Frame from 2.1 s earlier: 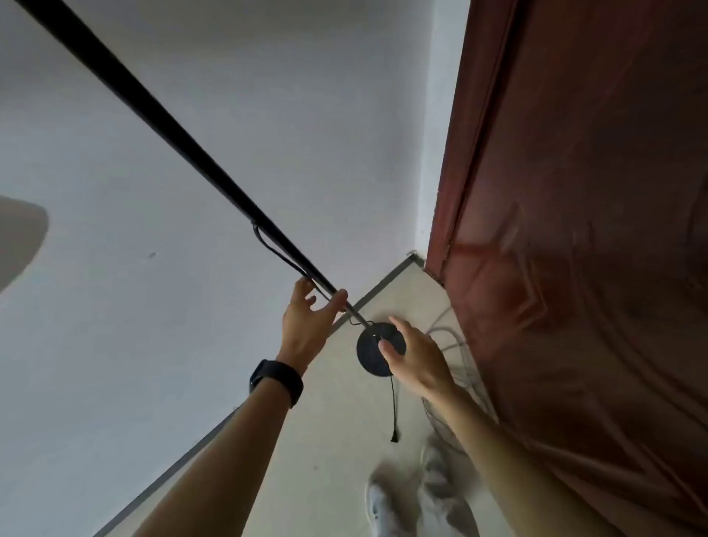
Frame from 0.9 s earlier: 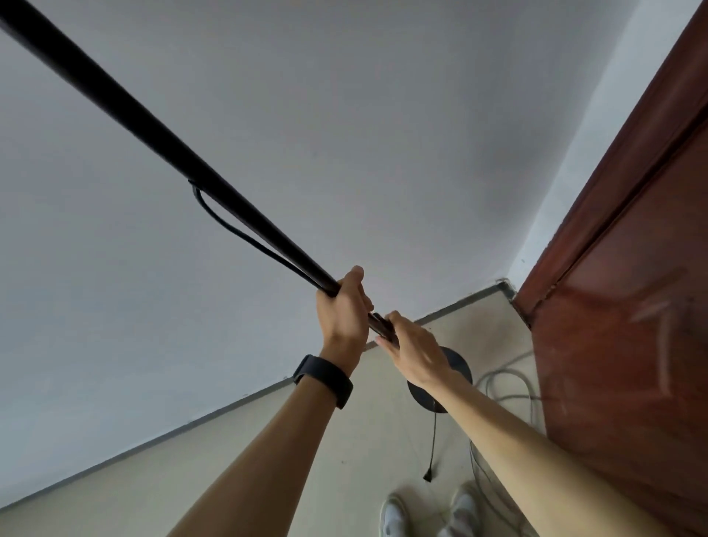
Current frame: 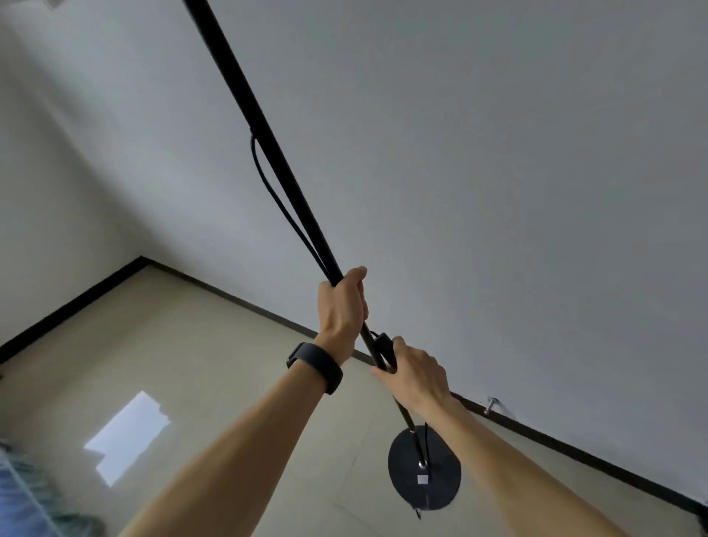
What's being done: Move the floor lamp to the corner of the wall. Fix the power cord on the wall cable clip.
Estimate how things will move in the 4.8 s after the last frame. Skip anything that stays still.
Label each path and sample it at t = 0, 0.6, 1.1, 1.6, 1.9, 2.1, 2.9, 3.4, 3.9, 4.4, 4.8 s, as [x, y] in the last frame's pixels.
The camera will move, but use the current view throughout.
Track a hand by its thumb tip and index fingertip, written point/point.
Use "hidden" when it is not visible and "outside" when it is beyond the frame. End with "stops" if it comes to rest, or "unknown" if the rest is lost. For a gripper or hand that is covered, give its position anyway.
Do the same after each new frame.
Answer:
black floor lamp: [334, 275] [128, 223] [54, 185] [36, 160] [46, 160] [62, 166] [83, 184] [77, 176] [105, 210] stops
black power cord with plug: [426, 434] [214, 310] [143, 247] [100, 209] [100, 202] [107, 201] [111, 221] [111, 218] [132, 231] [145, 232] [137, 217]
left hand: [363, 275]/[350, 299] [136, 211]/[127, 226] [55, 168]/[51, 178] [28, 148]/[19, 150] [41, 149]/[36, 150] [57, 153]/[52, 154] [79, 180]/[75, 182] [78, 174]/[74, 179] [114, 217]/[104, 216] [131, 222]/[134, 222] [134, 214]/[139, 217]
right hand: [373, 362]/[392, 354] [174, 291]/[191, 285] [105, 235]/[120, 232] [70, 201]/[84, 201] [76, 194]/[89, 194] [83, 193]/[95, 194] [94, 209]/[103, 210] [93, 206]/[103, 208] [128, 232]/[128, 235] [151, 237]/[153, 240] [139, 217]/[142, 220]

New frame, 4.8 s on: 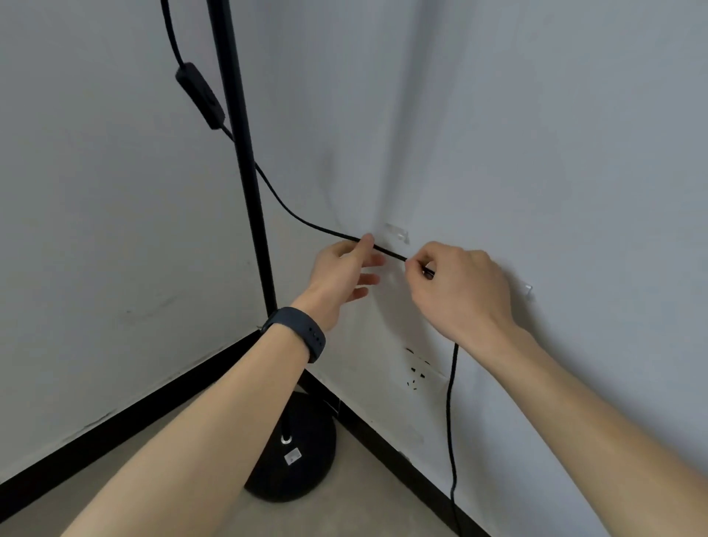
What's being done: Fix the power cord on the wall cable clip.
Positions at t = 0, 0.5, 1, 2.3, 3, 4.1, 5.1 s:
black power cord with plug: [396, 256] [404, 233] [417, 271] [518, 282] [512, 302] [509, 290] [538, 275]
left hand: [369, 234]/[378, 248] [368, 221]/[371, 233] [365, 223]/[361, 233] [483, 272]/[488, 288] [476, 279]/[481, 304] [512, 371]/[517, 375] [419, 483]/[422, 498]
right hand: [414, 256]/[412, 271] [422, 222]/[425, 228] [418, 328]/[407, 344] [556, 270]/[573, 280] [504, 433]/[482, 461] [521, 431]/[511, 453] [479, 425]/[465, 439]

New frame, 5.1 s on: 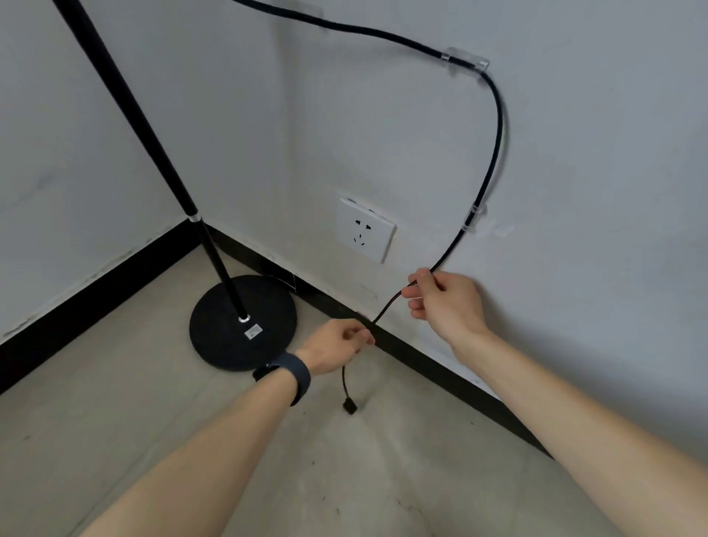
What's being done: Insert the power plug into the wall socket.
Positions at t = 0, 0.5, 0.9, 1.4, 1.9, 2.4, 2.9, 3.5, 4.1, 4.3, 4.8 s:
black power cord with plug: [492, 86] [518, 90] [530, 131] [527, 140] [526, 125] [506, 128] [502, 118] [509, 114] [484, 115] [472, 110] [448, 101]
left hand: [367, 330]/[372, 342] [347, 314]/[346, 321] [334, 297]/[336, 296] [337, 286]/[338, 286] [346, 286]/[330, 290] [326, 292]/[325, 292] [327, 297]/[324, 296] [332, 289]/[330, 292] [333, 277]/[331, 280] [336, 273]/[333, 276] [333, 275]/[327, 274]
right hand: [423, 269]/[409, 283] [395, 294]/[385, 303] [384, 295]/[375, 304] [385, 298]/[372, 306] [393, 295]/[381, 301] [397, 315]/[390, 321] [373, 302]/[376, 300] [395, 303]/[390, 303] [417, 331]/[415, 334] [422, 331]/[418, 337] [432, 331]/[422, 339]

